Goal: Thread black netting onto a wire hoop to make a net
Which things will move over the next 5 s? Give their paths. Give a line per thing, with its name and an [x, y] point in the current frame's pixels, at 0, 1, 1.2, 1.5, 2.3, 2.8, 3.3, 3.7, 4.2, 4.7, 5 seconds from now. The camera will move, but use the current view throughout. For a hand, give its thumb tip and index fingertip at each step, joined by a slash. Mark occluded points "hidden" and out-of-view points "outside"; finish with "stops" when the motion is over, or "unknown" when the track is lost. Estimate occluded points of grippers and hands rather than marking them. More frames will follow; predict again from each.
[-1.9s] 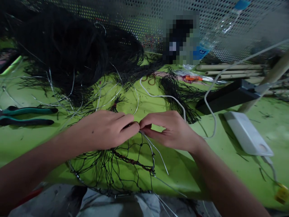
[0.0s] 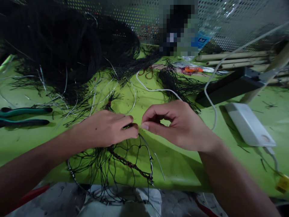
wire hoop with black netting: [111, 163] [109, 156] [108, 155] [108, 155] [107, 154] [106, 154] [102, 154] [101, 153] [104, 153] [102, 150] [100, 150]
left hand: [130, 127]/[129, 128] [123, 119]/[122, 122] [120, 117]/[121, 123] [117, 117]/[117, 126] [126, 123]/[126, 126] [127, 126]/[125, 126] [126, 125]/[121, 126] [126, 126]/[121, 126] [128, 127]/[121, 127] [121, 123]/[118, 124] [119, 122]/[119, 126]
right hand: [140, 125]/[143, 128] [127, 138]/[142, 134] [123, 138]/[138, 133] [118, 136]/[136, 136] [126, 131]/[131, 138] [121, 137]/[125, 137] [120, 140]/[129, 136] [123, 142]/[128, 136] [126, 132]/[125, 137] [130, 120]/[125, 122] [129, 123]/[126, 122]

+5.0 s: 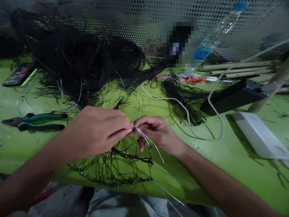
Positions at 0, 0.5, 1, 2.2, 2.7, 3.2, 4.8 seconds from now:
wire hoop with black netting: [112, 154] [113, 158] [117, 159] [111, 161] [113, 159] stops
left hand: [128, 129]/[127, 133] [130, 132]/[130, 134] [132, 130]/[132, 132] [132, 135]/[129, 136] [126, 134]/[132, 135] [125, 132]/[129, 134] unknown
right hand: [137, 130]/[134, 129] [137, 134]/[135, 135] [140, 135]/[138, 133] [144, 136]/[142, 137] [137, 127]/[144, 140] [140, 131]/[142, 140] [132, 140]/[137, 140]

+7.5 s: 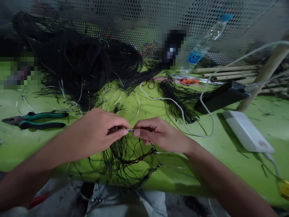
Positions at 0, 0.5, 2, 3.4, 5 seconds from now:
wire hoop with black netting: [114, 160] [113, 170] [117, 159] [113, 160] [120, 157]
left hand: [128, 128]/[129, 130] [131, 137]/[124, 142] [120, 135]/[127, 132] [125, 130]/[123, 132] [131, 131]/[128, 133]
right hand: [132, 132]/[136, 140] [131, 142]/[132, 146] [130, 135]/[129, 131] [135, 128]/[130, 132] [142, 132]/[136, 141]

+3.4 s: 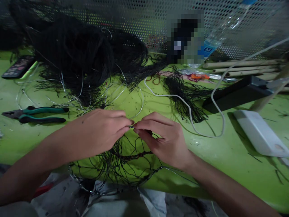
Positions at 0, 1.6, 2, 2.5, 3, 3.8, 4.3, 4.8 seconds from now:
wire hoop with black netting: [115, 160] [122, 157] [122, 158] [120, 160] [118, 162] [119, 161] [120, 153] [123, 151]
left hand: [127, 127]/[126, 130] [135, 129]/[131, 131] [132, 130]/[131, 130] [131, 131]/[131, 131] [132, 131]/[130, 135] [134, 130]/[125, 133] [134, 119]/[131, 120] [134, 111]/[132, 116]
right hand: [139, 126]/[133, 130] [146, 131]/[139, 140] [142, 130]/[139, 132] [134, 135]/[137, 139] [136, 136]/[137, 139] [143, 132]/[140, 140] [146, 133]/[137, 122] unknown

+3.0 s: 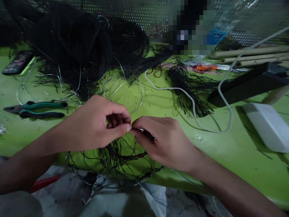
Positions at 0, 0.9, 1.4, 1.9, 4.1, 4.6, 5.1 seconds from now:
wire hoop with black netting: [114, 156] [115, 155] [117, 148] [122, 145] [129, 148] [119, 149] hidden
pliers with green and black handles: [36, 110] [36, 110] [36, 110] [36, 110] [32, 110] outside hidden
left hand: [129, 125]/[127, 128] [131, 123]/[122, 126] [132, 112]/[129, 114] [132, 104]/[130, 110] [137, 118]/[134, 110] unknown
right hand: [134, 130]/[134, 133] [141, 126]/[139, 134] [144, 126]/[135, 115] unknown

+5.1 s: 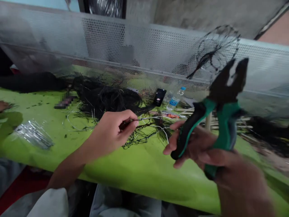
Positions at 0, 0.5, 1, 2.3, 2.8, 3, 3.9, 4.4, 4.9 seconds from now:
wire hoop with black netting: [138, 128] [151, 117] [144, 116] [143, 113] [141, 117] [141, 116] [141, 116] [141, 117] [139, 114]
pliers with green and black handles: [217, 118] [153, 144] [149, 144] [158, 148] [161, 149] [166, 149] [160, 156] [161, 156] [158, 149]
left hand: [138, 123]/[136, 127] [143, 123]/[140, 129] [141, 124]/[136, 133] [151, 130]/[150, 126] [143, 134]/[151, 128] [142, 132]/[147, 128] [143, 136]/[150, 131] [143, 133]/[150, 130] [148, 127]/[151, 123]
right hand: [191, 149]/[168, 130] [147, 157]/[148, 137] [142, 152]/[146, 136] [146, 155]/[147, 139] [150, 158]/[152, 143] [152, 161]/[153, 146] [151, 171]/[152, 146] [151, 167]/[152, 151] [152, 160]/[151, 148]

